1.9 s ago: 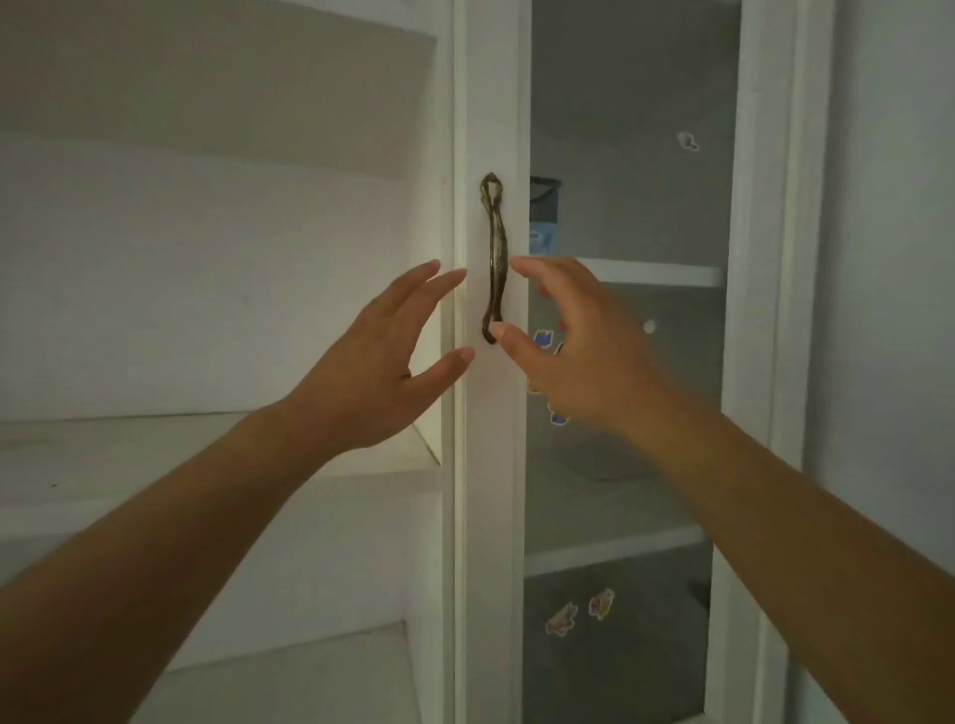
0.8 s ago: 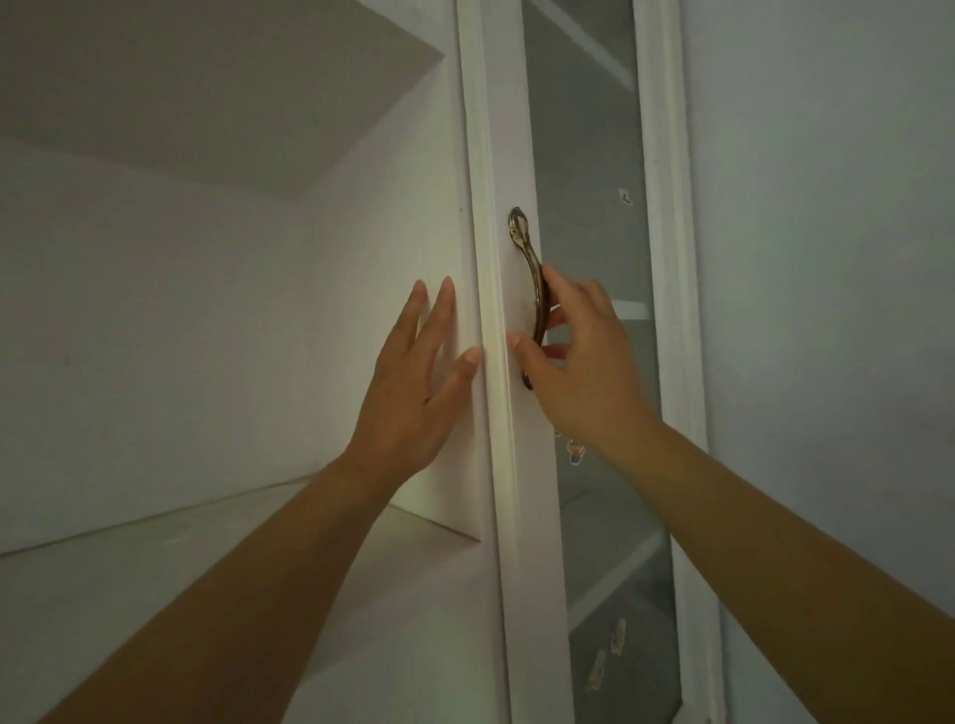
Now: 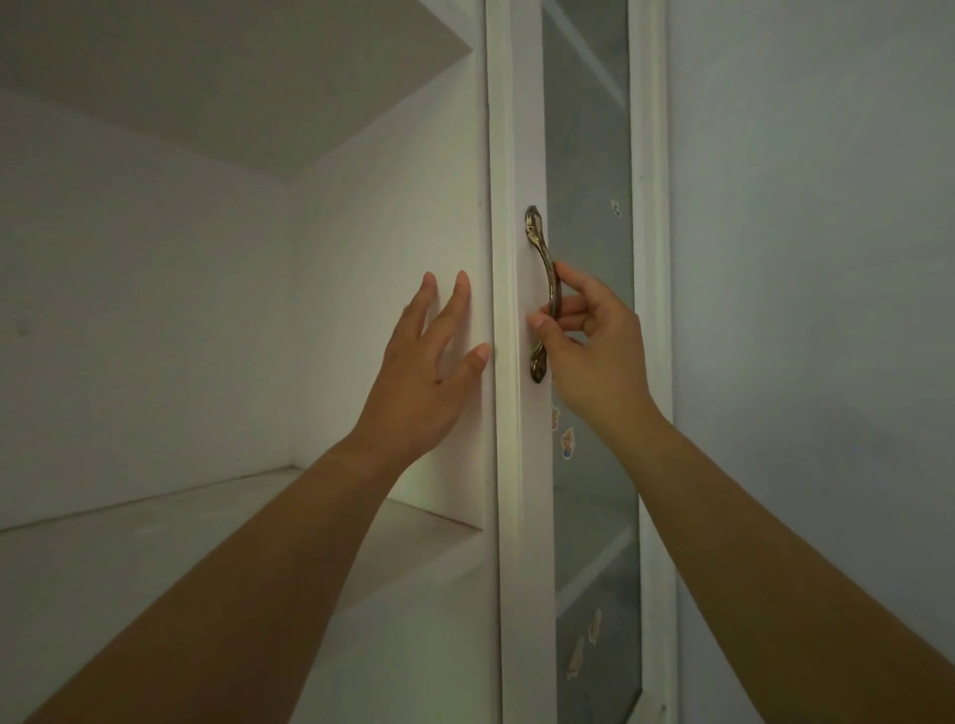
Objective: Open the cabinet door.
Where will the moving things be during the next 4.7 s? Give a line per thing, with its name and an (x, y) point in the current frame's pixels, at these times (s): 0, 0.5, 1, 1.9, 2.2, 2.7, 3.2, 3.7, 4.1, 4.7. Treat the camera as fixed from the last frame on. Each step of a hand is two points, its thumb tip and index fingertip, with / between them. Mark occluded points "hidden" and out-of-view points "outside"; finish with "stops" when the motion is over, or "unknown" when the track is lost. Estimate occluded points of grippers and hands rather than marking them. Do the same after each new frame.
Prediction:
white-framed glass cabinet door: (588, 269) (592, 266) (598, 261) (593, 262) (624, 284) (623, 285) (649, 285) (698, 281) (745, 272) (797, 281)
left hand: (487, 336)/(462, 266) (489, 340)/(464, 265) (489, 343)/(463, 267) (489, 343)/(463, 264) (491, 344)/(463, 266) (510, 338)/(473, 261) (639, 264)/(585, 178) (810, 198)/(765, 123) outside/(946, 95) outside
right hand: (534, 307)/(552, 255) (540, 307)/(556, 257) (550, 307)/(566, 256) (547, 311)/(562, 256) (619, 306)/(638, 247) (630, 305)/(647, 246) (719, 303)/(729, 241) (844, 303)/(852, 237) outside outside

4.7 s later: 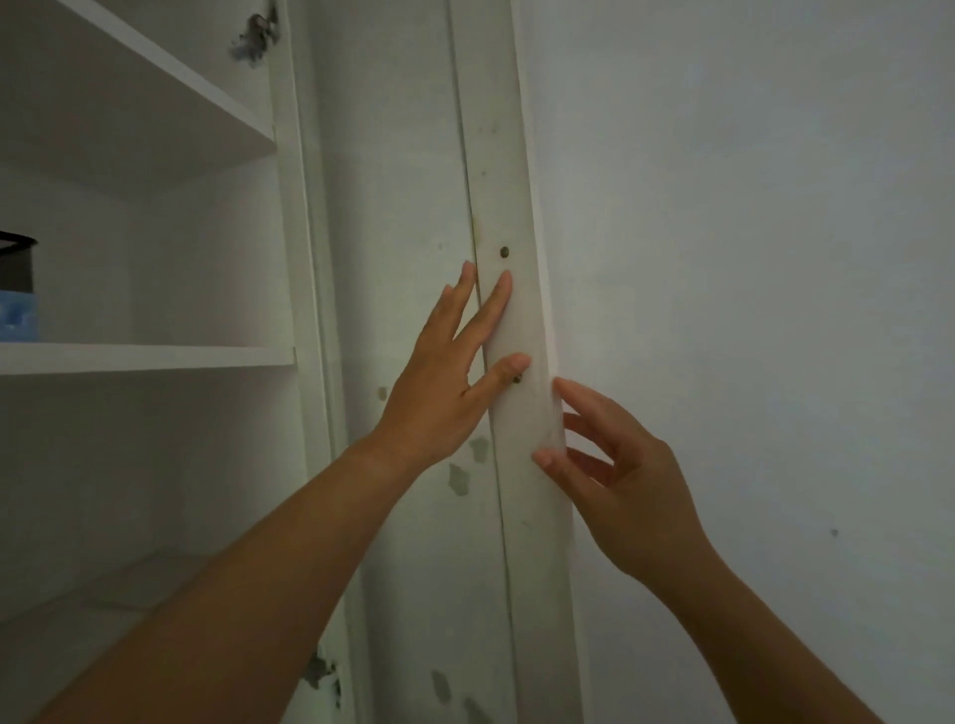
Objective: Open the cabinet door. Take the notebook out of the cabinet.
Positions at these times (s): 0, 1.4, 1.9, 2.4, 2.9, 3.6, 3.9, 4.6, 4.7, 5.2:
white-framed glass cabinet door: (418, 313) (429, 320) (443, 326) stops
left hand: (529, 351)/(500, 271) (539, 474)/(514, 411) (382, 556)/(384, 498) (141, 662)/(152, 587) (127, 613)/(121, 546) outside outside outside outside outside
right hand: (539, 450)/(549, 377) (563, 506)/(588, 427) (422, 539)/(429, 473) (161, 628)/(179, 550) (115, 593)/(125, 525) outside outside outside outside outside

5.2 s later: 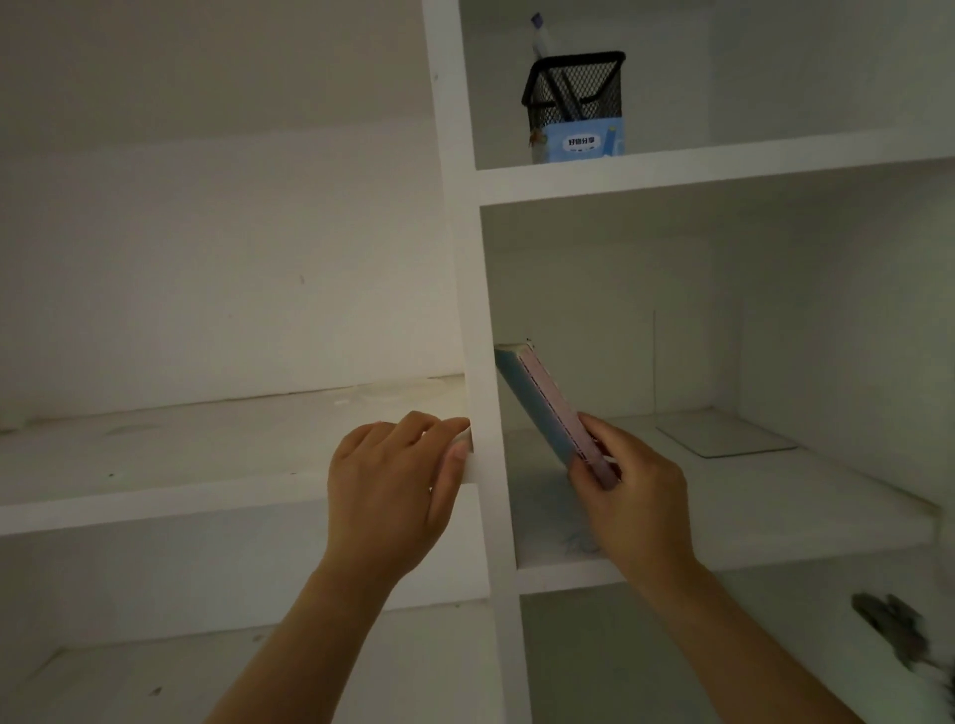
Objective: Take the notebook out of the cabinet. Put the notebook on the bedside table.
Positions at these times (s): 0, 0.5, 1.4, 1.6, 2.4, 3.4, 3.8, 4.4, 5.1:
small blue spiral notebook: (555, 415) (599, 439) outside outside hidden hidden hidden hidden hidden
left hand: (457, 434)/(458, 439) (463, 456)/(458, 452) outside unknown
right hand: (567, 462)/(576, 414) (645, 469)/(641, 416) outside outside unknown

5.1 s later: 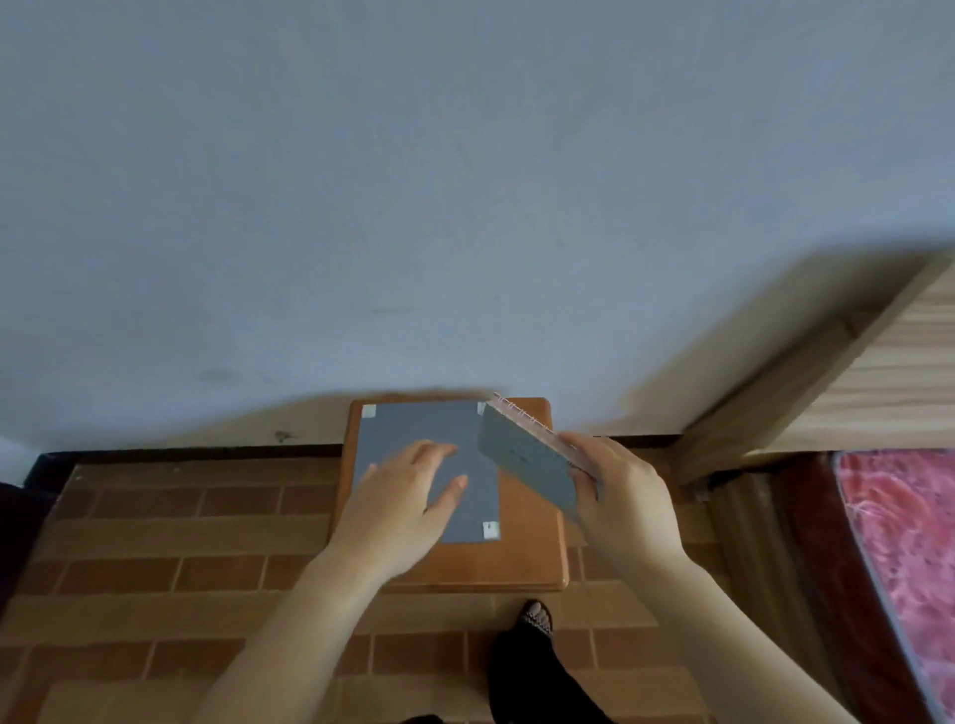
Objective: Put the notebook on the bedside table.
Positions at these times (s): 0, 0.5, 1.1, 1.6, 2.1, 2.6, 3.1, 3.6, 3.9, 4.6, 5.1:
small blue spiral notebook: (534, 454) (537, 402) (547, 426) (541, 439) (528, 462) (532, 461) (529, 453) (530, 453) (521, 441) stops
left hand: (465, 474)/(461, 443) (485, 401)/(482, 385) (493, 432)/(498, 423) (475, 444)/(480, 432) (465, 462)/(468, 449) (493, 463)/(496, 451) (505, 467)/(508, 443) (515, 493)/(524, 457) (506, 480)/(515, 444) stops
right hand: (582, 473)/(552, 436) (566, 414)/(550, 391) (561, 454)/(559, 429) (550, 463)/(552, 441) (507, 489)/(510, 467) (525, 488)/(529, 450) (514, 474)/(533, 443) (534, 493)/(532, 455) (527, 479)/(524, 443) stops

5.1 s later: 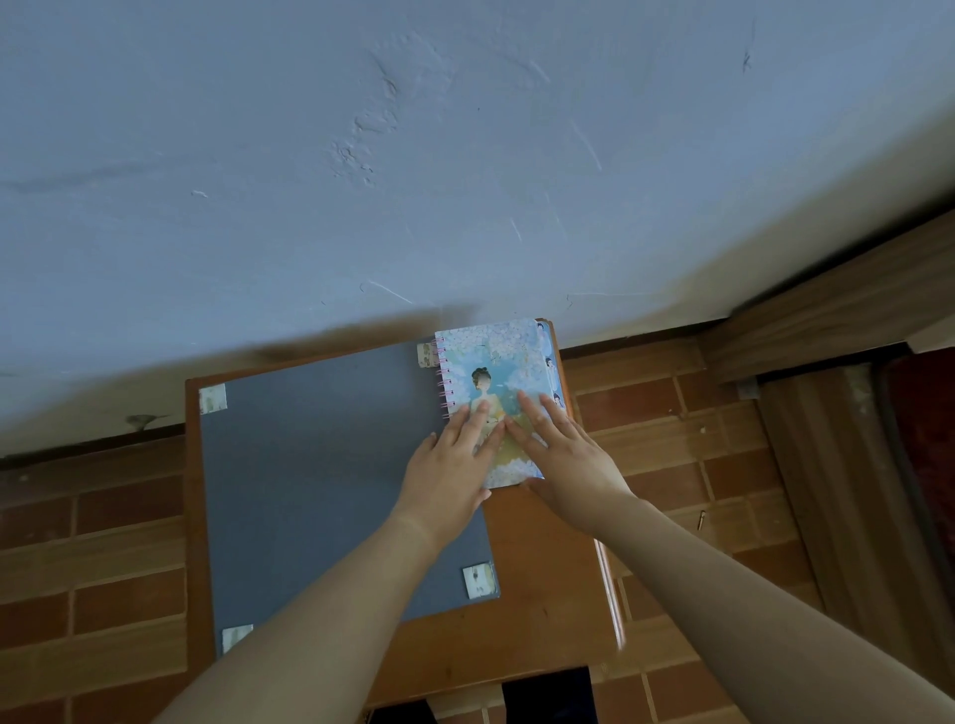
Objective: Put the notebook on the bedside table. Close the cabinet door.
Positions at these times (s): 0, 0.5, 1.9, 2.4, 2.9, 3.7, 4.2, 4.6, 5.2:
left hand: (489, 480)/(500, 410) (461, 476)/(467, 409) unknown

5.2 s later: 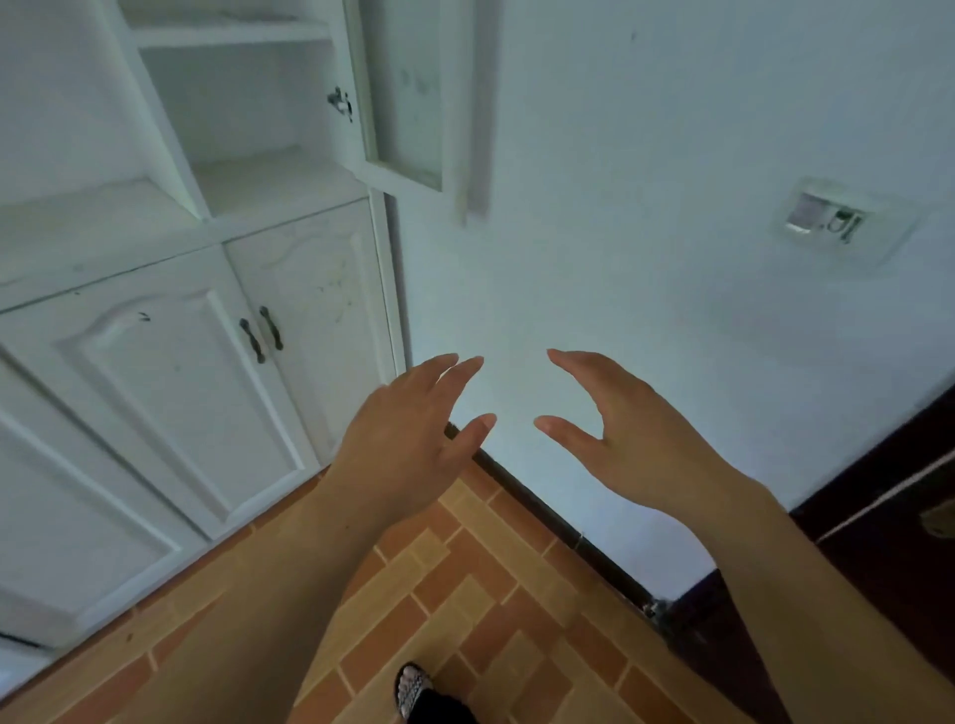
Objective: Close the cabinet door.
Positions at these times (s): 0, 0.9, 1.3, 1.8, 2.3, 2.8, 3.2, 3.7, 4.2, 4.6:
white-framed glass cabinet door: (406, 90) (406, 90) (406, 90) (406, 90) (406, 90) outside outside outside outside outside
left hand: (493, 412)/(481, 352) (389, 116)/(385, 85) (423, 27)/outside outside outside outside outside outside outside outside
right hand: (537, 410)/(544, 341) (418, 114)/(429, 74) (450, 17)/outside outside outside outside outside outside outside outside

